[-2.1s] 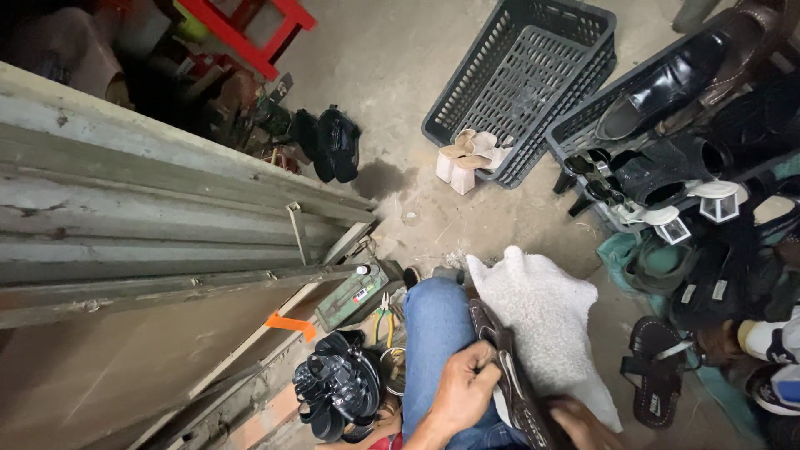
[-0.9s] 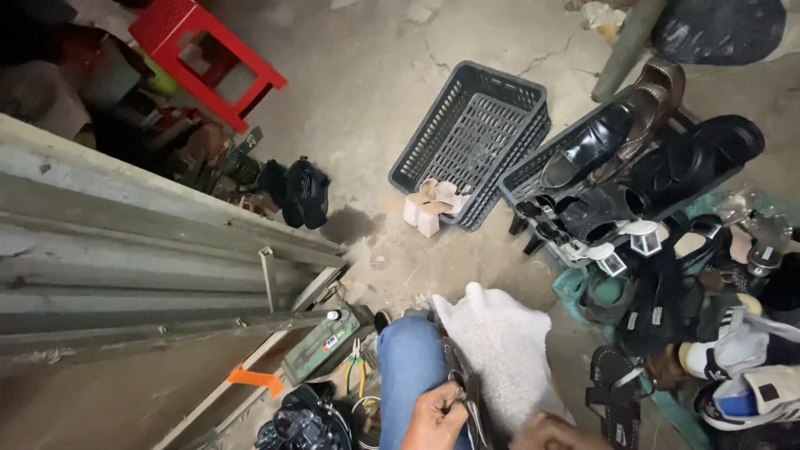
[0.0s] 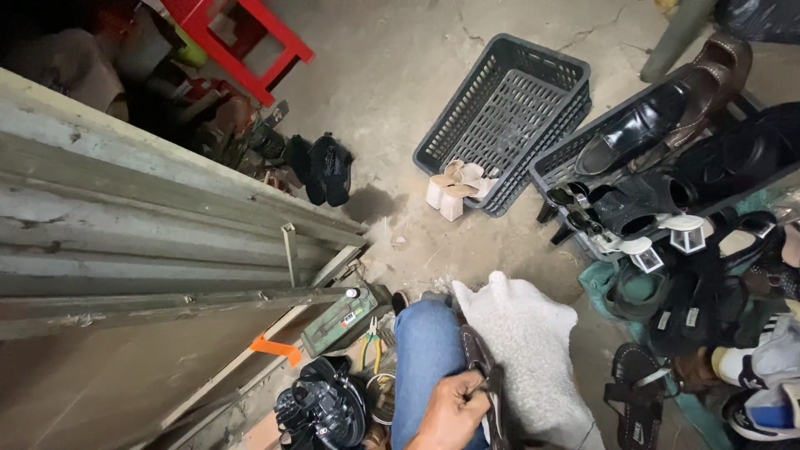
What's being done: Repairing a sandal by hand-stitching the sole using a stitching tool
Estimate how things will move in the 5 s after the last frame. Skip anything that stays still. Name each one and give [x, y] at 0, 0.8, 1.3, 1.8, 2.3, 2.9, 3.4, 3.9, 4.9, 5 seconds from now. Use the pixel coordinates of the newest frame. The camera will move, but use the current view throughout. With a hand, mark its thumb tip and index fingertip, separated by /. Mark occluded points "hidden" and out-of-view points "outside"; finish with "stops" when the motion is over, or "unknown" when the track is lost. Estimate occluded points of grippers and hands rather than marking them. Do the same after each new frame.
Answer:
brown two-strap sandal: [489, 394] [503, 400] [513, 398] [545, 389] [552, 383] [549, 395] [530, 408] [532, 400] [558, 383] [560, 380]
stitching awl: [472, 392] [476, 387] [464, 384] [455, 394] [470, 407] [479, 412] [485, 418] [469, 412] hidden hidden
left hand: [478, 396]/[463, 403] [477, 394]/[468, 404] [468, 402]/[467, 376] [453, 421]/[454, 388] [463, 435]/[467, 407] [470, 437]/[477, 411] [476, 448]/[486, 421] [462, 446]/[463, 409] [519, 445]/[525, 405] [517, 441]/[527, 400]
right hand: [467, 375]/[485, 380] [556, 416]/[562, 416] [522, 437]/[535, 398] outside/[582, 427] [599, 409]/[587, 428] [571, 419]/outside [540, 445]/[556, 407] [548, 421]/[557, 386] [588, 410]/[582, 406] [596, 401]/[574, 426]

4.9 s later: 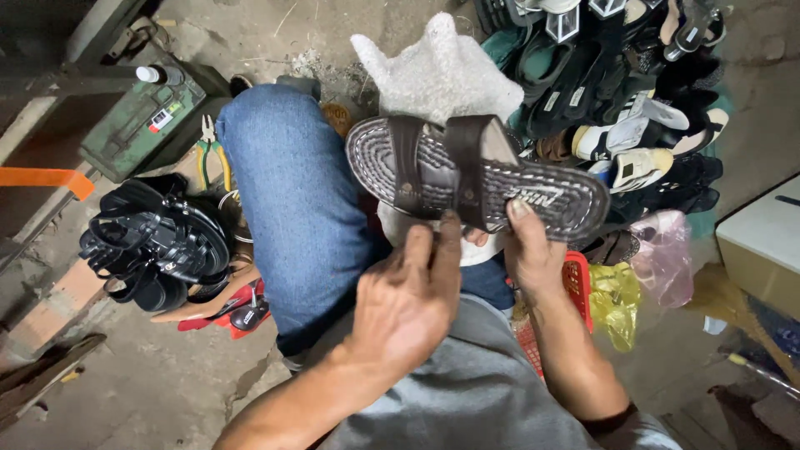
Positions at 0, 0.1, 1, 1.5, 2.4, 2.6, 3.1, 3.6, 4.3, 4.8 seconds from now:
brown two-strap sandal: [475, 180] [478, 177] [471, 168] [459, 200] [391, 231] [391, 232] [391, 232] [397, 230] [389, 229] [354, 247]
stitching awl: hidden hidden [414, 218] hidden hidden hidden hidden hidden [355, 208] [323, 226]
left hand: [436, 259]/[448, 215] [435, 255]/[451, 209] [421, 242]/[430, 197] [387, 238]/[412, 194] [358, 212]/[342, 231] [352, 215]/[351, 237] [361, 213]/[352, 236] [364, 212]/[351, 239] [364, 210]/[361, 235] [336, 222]/[329, 245]
right hand: [508, 207]/[497, 202] [518, 197]/[487, 224] [523, 185]/[501, 210] [485, 233]/[486, 204] [442, 266]/[426, 197] [447, 258]/[432, 198] [439, 269]/[425, 202] [458, 257]/[432, 199] [442, 284]/[416, 210] [478, 178]/[478, 156]

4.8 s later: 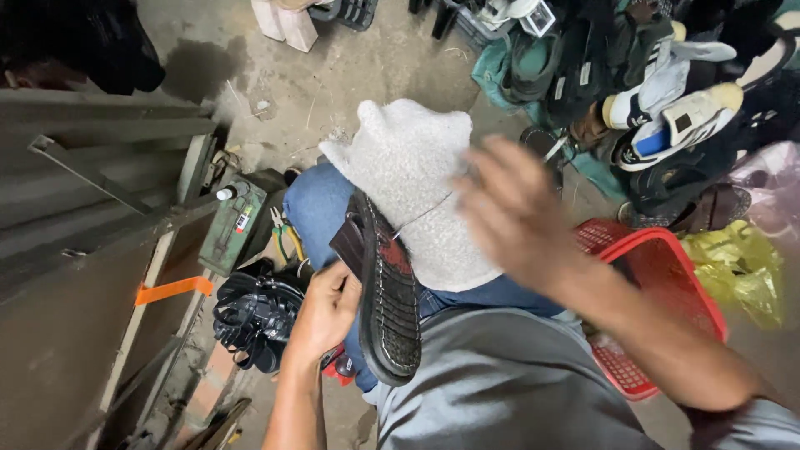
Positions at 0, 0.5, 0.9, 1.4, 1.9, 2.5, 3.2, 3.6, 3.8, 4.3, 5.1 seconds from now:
brown two-strap sandal: [385, 285] [400, 282] [405, 278] [407, 277] [406, 273] [391, 270] [398, 275] [377, 280] [416, 267] [439, 231] [435, 227]
stitching awl: [350, 275] [369, 272] [373, 270] hidden hidden [347, 286] [349, 286] [348, 278] [355, 277] [382, 254] [370, 257]
left hand: [360, 269]/[360, 289] [371, 271]/[379, 281] [384, 267]/[380, 277] [392, 267]/[380, 275] [373, 279]/[365, 283] [373, 280]/[338, 300] [351, 289]/[338, 320] [333, 278]/[353, 312] [333, 271]/[365, 299] [379, 262]/[389, 279] [363, 250]/[392, 281]
right hand: [458, 200]/[450, 182] [439, 259]/[433, 257] [415, 238]/[413, 237] [432, 238]/[381, 219] [435, 246]/[364, 232] [395, 349]/[388, 221] [453, 298]/[438, 308] [436, 440]/[380, 333] [459, 330]/[444, 273] [518, 257]/[531, 273] [512, 237]/[541, 258]

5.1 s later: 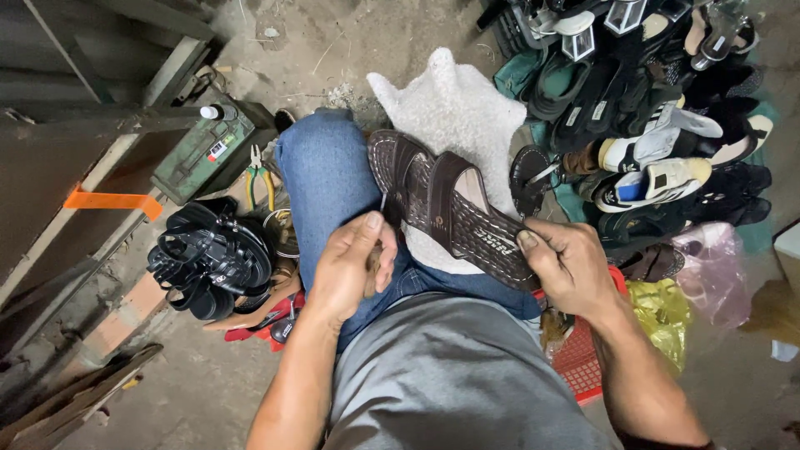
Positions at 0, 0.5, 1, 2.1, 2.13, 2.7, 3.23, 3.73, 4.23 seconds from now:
brown two-strap sandal: [452, 210] [454, 208] [453, 208] [450, 207] [449, 207] [452, 204] [447, 223] [425, 237] [412, 228]
stitching awl: [379, 222] [393, 216] [410, 191] [413, 220] [413, 220] [405, 195] [397, 213] [392, 228] [386, 230]
left hand: [373, 214]/[394, 253] [408, 215]/[413, 196] [404, 193]/[416, 175] [404, 208]/[414, 182] [405, 207]/[414, 182] [409, 192]/[417, 182] [411, 206]/[414, 200] [403, 223]/[405, 214] [395, 225]/[396, 230]
right hand: [526, 239]/[546, 266] [524, 232]/[545, 262] [520, 235]/[543, 261] [519, 228]/[538, 256] [519, 228]/[538, 257] [521, 225]/[543, 254] [493, 261]/[510, 272] [609, 192]/[623, 235] [452, 227]/[449, 202]

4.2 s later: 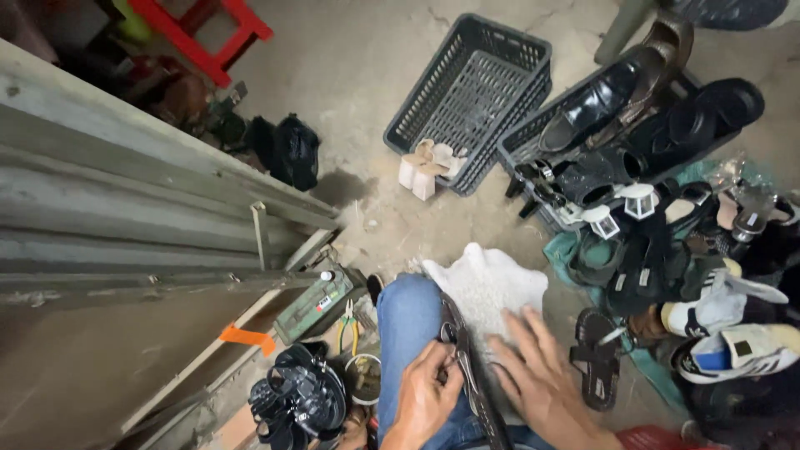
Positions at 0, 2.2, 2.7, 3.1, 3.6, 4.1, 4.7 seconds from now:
brown two-strap sandal: [469, 369] [495, 365] [502, 362] [515, 349] [519, 347] [532, 352] [561, 348]
stitching awl: [446, 368] [481, 366] [483, 364] [402, 376] [384, 411] [350, 418] [360, 386]
left hand: [454, 364]/[454, 368] [474, 366]/[475, 360] [476, 366]/[478, 353] [424, 363]/[428, 360] [399, 396]/[404, 393] [346, 406]/[354, 395] [350, 367]/[361, 367]

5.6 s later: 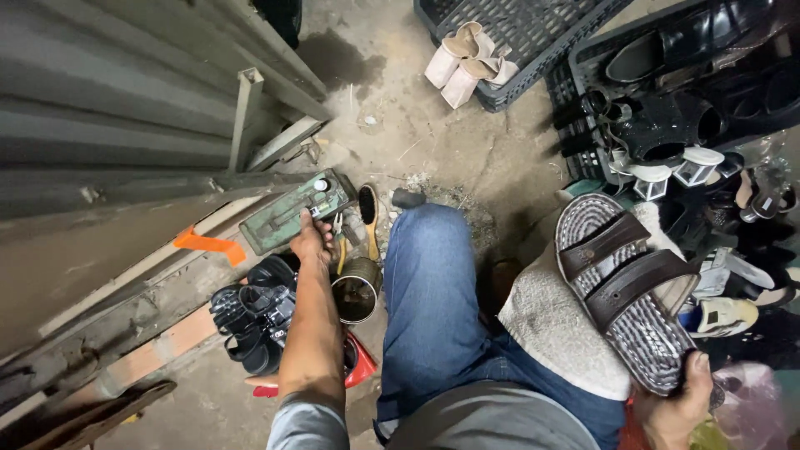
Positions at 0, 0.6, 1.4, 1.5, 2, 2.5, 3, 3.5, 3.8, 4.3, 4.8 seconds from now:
brown two-strap sandal: [625, 290] [563, 264] [605, 299] [610, 307] [623, 316] [618, 313] [588, 306] [643, 391] [603, 385] [608, 380] [616, 399]
stitching awl: [315, 278] [288, 253] hidden hidden hidden hidden hidden hidden outside [532, 401] outside
small lighter with red tip: [320, 210] [321, 250] [575, 336] [621, 343] [635, 332] [606, 329] [574, 332] outside outside [579, 434] outside
left hand: [304, 210]/[321, 225] [307, 246]/[317, 249] [571, 337]/[568, 310] [617, 354]/[603, 312] [611, 324]/[610, 309] [601, 321]/[599, 301] [552, 310]/[571, 295] [630, 428]/[633, 378] outside/[596, 375] [536, 381]/[550, 349] [551, 436]/[554, 421]
right hand: [705, 358]/[692, 356] [602, 338]/[636, 313] [674, 375]/[635, 384] [676, 379]/[637, 386] [649, 385]/[613, 374] [663, 378]/[623, 374] [677, 412]/[634, 372] outside/[604, 428] [560, 419]/[576, 426] [596, 428]/[607, 431] [611, 410]/[604, 368]

